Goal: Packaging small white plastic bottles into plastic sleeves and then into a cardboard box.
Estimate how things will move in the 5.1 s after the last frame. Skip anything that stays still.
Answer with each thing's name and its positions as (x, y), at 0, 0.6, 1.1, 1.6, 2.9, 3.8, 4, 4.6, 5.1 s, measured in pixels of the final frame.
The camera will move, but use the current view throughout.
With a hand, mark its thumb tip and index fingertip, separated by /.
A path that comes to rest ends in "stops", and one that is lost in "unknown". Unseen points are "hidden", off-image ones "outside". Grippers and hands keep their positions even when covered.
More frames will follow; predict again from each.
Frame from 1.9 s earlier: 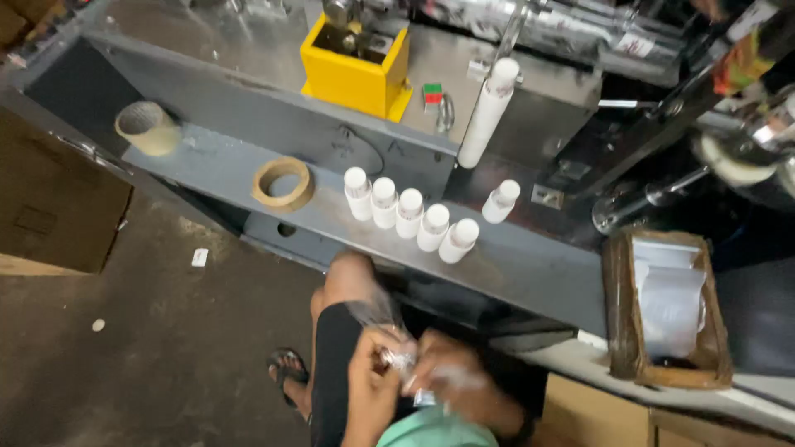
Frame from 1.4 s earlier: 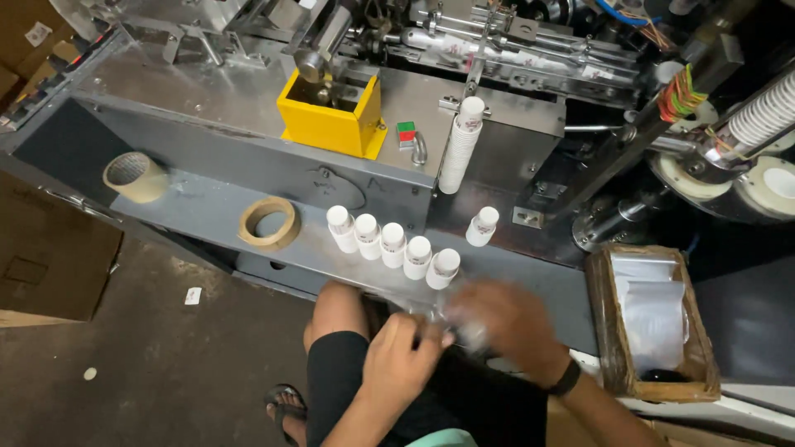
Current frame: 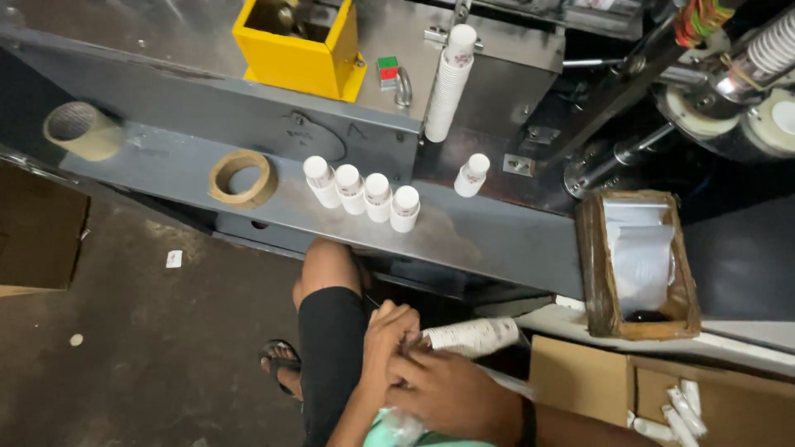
short stack of white paper cups: (472, 337) (446, 364) outside hidden hidden hidden hidden hidden hidden
short stack of white paper cups: (405, 209) (405, 209) (405, 209) (405, 209) (410, 233) (431, 218) (420, 223) stops
bunch of clear plastic sleeves: (404, 425) (502, 330) (483, 353) (485, 338) (452, 261) (457, 254) (464, 254) (474, 243) (478, 223)
left hand: (422, 334)/(405, 333) (421, 344)/(423, 332) (472, 364)/(479, 356) (273, 380)/(287, 377) (394, 281)/(397, 256) (432, 241)/(413, 239) (425, 248)/(407, 244) (426, 202)/(380, 138) (411, 198)/(406, 183)
right hand: (408, 414)/(406, 399) (467, 350)/(473, 311) (484, 398)/(469, 323) (468, 334)/(475, 331) (438, 265)/(418, 255) (464, 243)/(440, 226) (467, 240)/(450, 226) (464, 228)/(454, 222) (480, 207)/(464, 201)

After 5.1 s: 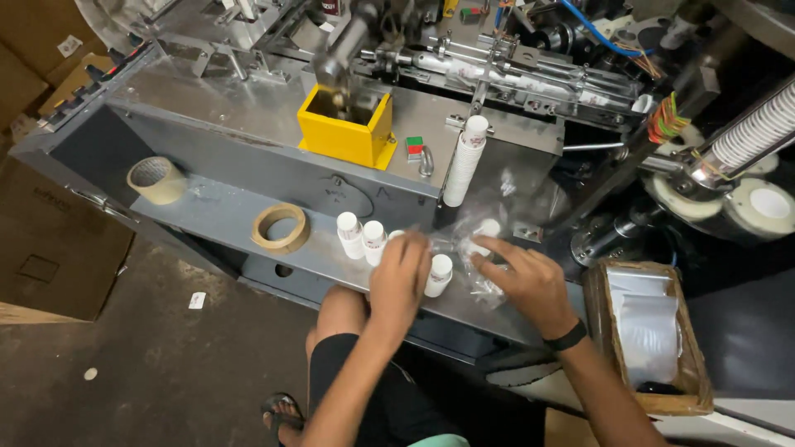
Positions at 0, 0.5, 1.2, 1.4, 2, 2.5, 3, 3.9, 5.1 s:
short stack of white paper cups: (437, 276) (438, 280) (419, 377) (412, 404) outside hidden hidden hidden hidden
short stack of white paper cups: (395, 238) (395, 238) (395, 238) (395, 238) (395, 238) (395, 238) (395, 238) (405, 260) hidden
bunch of clear plastic sleeves: (487, 279) (491, 320) (457, 372) (444, 385) (495, 408) (451, 411) (461, 404) (430, 257) (469, 387)
left hand: (429, 254)/(425, 240) (427, 321)/(429, 297) (415, 367)/(424, 353) (427, 377)/(416, 339) (451, 416)/(480, 400) (337, 393)/(340, 395) (395, 365)/(388, 367) (394, 297)/(398, 283) (445, 397)/(463, 389)
right hand: (489, 265)/(475, 259) (472, 316)/(452, 296) (436, 359)/(429, 329) (417, 386)/(418, 362) (498, 439)/(477, 356) (443, 418)/(443, 397) (420, 400)/(420, 396) (435, 271)/(420, 258) (468, 427)/(450, 342)

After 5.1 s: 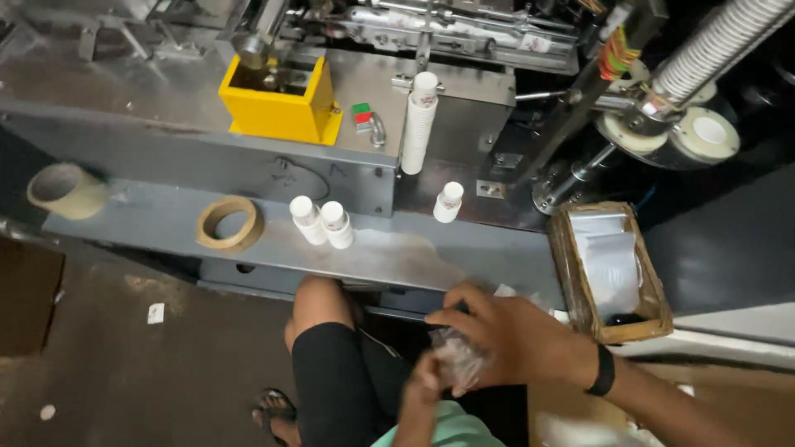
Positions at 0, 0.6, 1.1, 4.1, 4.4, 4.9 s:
bunch of clear plastic sleeves: (458, 358) (466, 313) (411, 354) outside outside (696, 94)
long stack of white paper cups: (714, 43) hidden hidden hidden hidden (531, 173)
left hand: (435, 370)/(452, 358) (263, 346)/(272, 344) (351, 326)/(347, 325) unknown
right hand: (461, 400)/(435, 318) (453, 329)/(450, 324) (404, 344)/(387, 340) unknown

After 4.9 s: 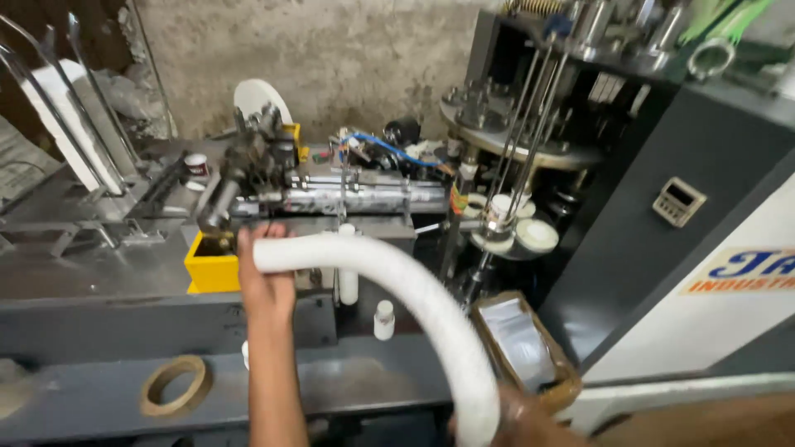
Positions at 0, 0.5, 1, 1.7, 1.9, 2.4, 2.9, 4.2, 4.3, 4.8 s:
bunch of clear plastic sleeves: (470, 222) (400, 300) (318, 345) (323, 340) (340, 339) (335, 361) (361, 364) hidden hidden hidden
long stack of white paper cups: (416, 286) (389, 254) (329, 266) (316, 264) (345, 278) (358, 285) (354, 315) (380, 301) (382, 303) (390, 354)
left hand: (243, 234)/(266, 223) (348, 360)/(333, 329) (307, 361)/(272, 362) (316, 359)/(269, 361) (327, 364)/(292, 362) (329, 364)/(295, 360) (350, 368)/(314, 361) (368, 370)/(340, 365) (369, 370)/(340, 366) (390, 381)/(364, 366)
right hand: (492, 406)/(492, 351) (395, 217)/(394, 201) (285, 318)/(289, 287) (299, 336)/(290, 308) (313, 312)/(313, 281) (314, 350)/(305, 316) (331, 349)/(327, 320) (365, 312)/(375, 290) (369, 312)/(378, 291) (379, 372)/(381, 350)

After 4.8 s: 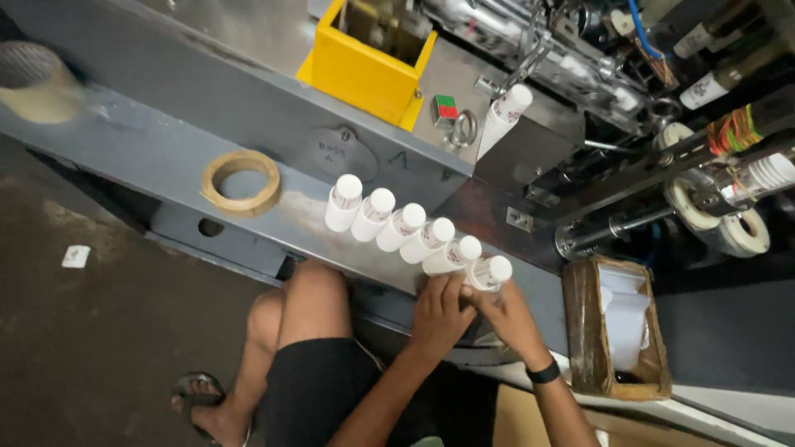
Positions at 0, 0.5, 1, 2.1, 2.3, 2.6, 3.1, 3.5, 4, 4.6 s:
small stack of white paper cups: (500, 243) (530, 264) (504, 237) stops
bunch of clear plastic sleeves: hidden hidden (500, 317) (446, 345) (472, 368) (516, 273) outside (513, 395) (526, 384) (449, 408)
short stack of white paper cups: hidden (479, 271) (478, 270) (478, 270) (478, 270) (491, 268) (535, 390) (493, 441) outside hidden
left hand: (475, 296)/(461, 274) (473, 293)/(457, 270) (485, 332)/(463, 302) (449, 372)/(441, 372) (446, 375)/(446, 366) (480, 310)/(492, 294) (475, 377)/(463, 362) (453, 384)/(456, 373) (493, 378)/(498, 369) (416, 413)/(408, 413)
right hand: (472, 286)/(479, 261) (494, 275)/(522, 245) (491, 321)/(517, 268) (455, 394)/(442, 389) (472, 376)/(460, 367) (532, 282)/(519, 265) outside/(457, 437) (497, 398)/(500, 371) (535, 426)/(535, 353) (476, 437)/(475, 412)

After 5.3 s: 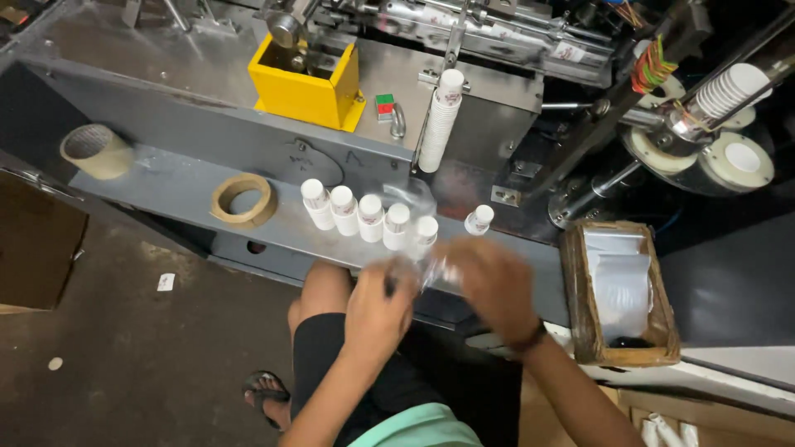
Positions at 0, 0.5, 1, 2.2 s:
bunch of clear plastic sleeves: (437, 268) (431, 307) (425, 349) (406, 349)
short stack of white paper cups: (424, 237) (455, 312) (396, 387) hidden
left hand: (410, 293)/(412, 278) (406, 323)/(402, 309) (401, 339)/(404, 330) (393, 350)/(383, 346)
right hand: (451, 269)/(434, 255) (398, 371)/(399, 363) (407, 355)/(409, 330) (416, 365)/(422, 365)

